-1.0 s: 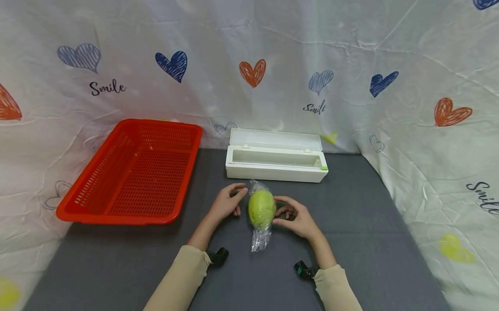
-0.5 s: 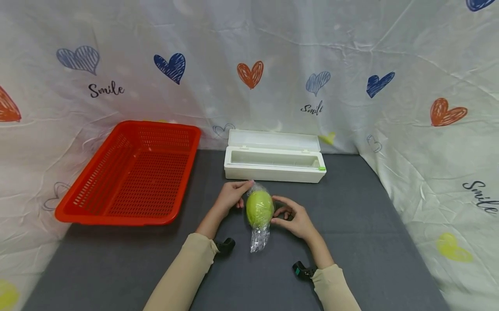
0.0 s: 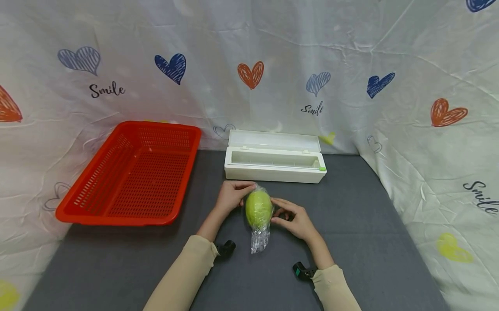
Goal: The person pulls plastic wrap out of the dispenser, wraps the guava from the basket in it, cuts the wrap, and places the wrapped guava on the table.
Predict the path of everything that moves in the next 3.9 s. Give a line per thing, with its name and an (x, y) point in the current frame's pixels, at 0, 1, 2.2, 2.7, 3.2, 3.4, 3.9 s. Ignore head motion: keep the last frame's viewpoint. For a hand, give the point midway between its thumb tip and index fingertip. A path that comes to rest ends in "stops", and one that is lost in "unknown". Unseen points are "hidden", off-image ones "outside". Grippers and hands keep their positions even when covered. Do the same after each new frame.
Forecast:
left hand: (241, 183) (241, 198) (244, 189) (243, 191) (244, 186) (243, 188) (242, 202)

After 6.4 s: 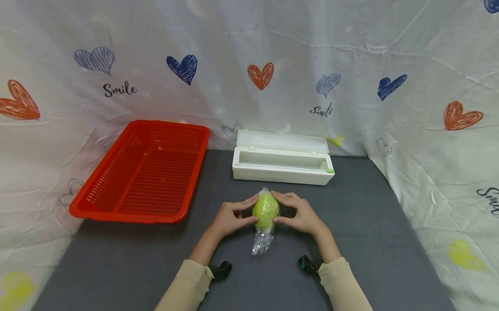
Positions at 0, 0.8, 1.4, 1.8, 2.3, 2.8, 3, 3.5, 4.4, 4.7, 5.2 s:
left hand: (244, 207) (246, 207) (242, 193) (253, 189) (252, 198) (251, 206) (251, 205) (247, 207) (240, 207) stops
right hand: (257, 205) (261, 209) (261, 210) (260, 209) (261, 209) (262, 210) (262, 209) (261, 209) (267, 203) (265, 206) (265, 211)

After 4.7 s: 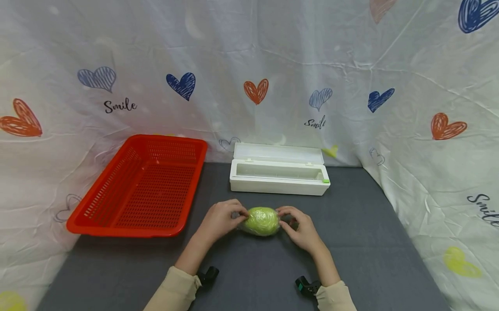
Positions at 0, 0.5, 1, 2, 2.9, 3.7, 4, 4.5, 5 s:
left hand: (234, 215) (237, 214) (237, 218) (242, 224) (246, 221) (236, 206) (236, 192) (242, 194) (241, 202)
right hand: (262, 216) (263, 221) (254, 221) stops

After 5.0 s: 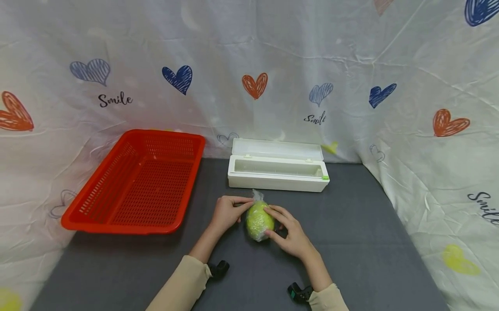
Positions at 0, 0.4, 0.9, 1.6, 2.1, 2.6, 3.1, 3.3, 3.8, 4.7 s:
left hand: (239, 199) (242, 211) (240, 214) stops
right hand: (249, 218) (250, 217) (250, 218) (253, 192) (248, 196) (254, 201) (252, 194) (249, 193) (253, 200) (254, 213)

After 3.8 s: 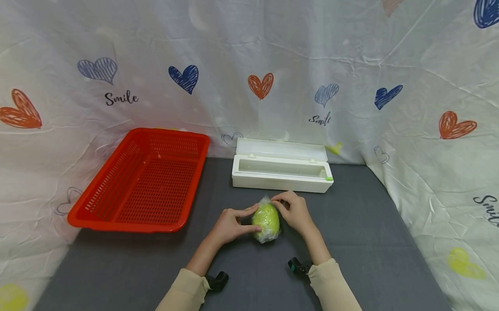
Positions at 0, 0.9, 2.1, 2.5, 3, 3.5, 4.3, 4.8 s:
right hand: (257, 200) (258, 212) (256, 215) (255, 218) (255, 217) (257, 218) (255, 217) (251, 217)

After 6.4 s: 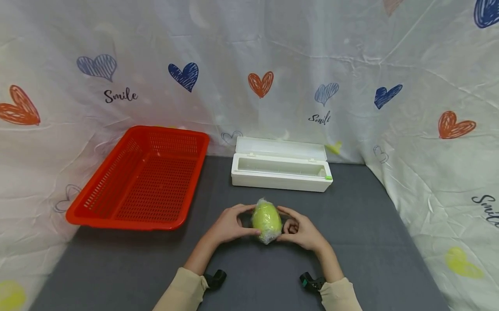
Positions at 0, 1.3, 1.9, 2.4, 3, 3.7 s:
right hand: (262, 220) (256, 221) stops

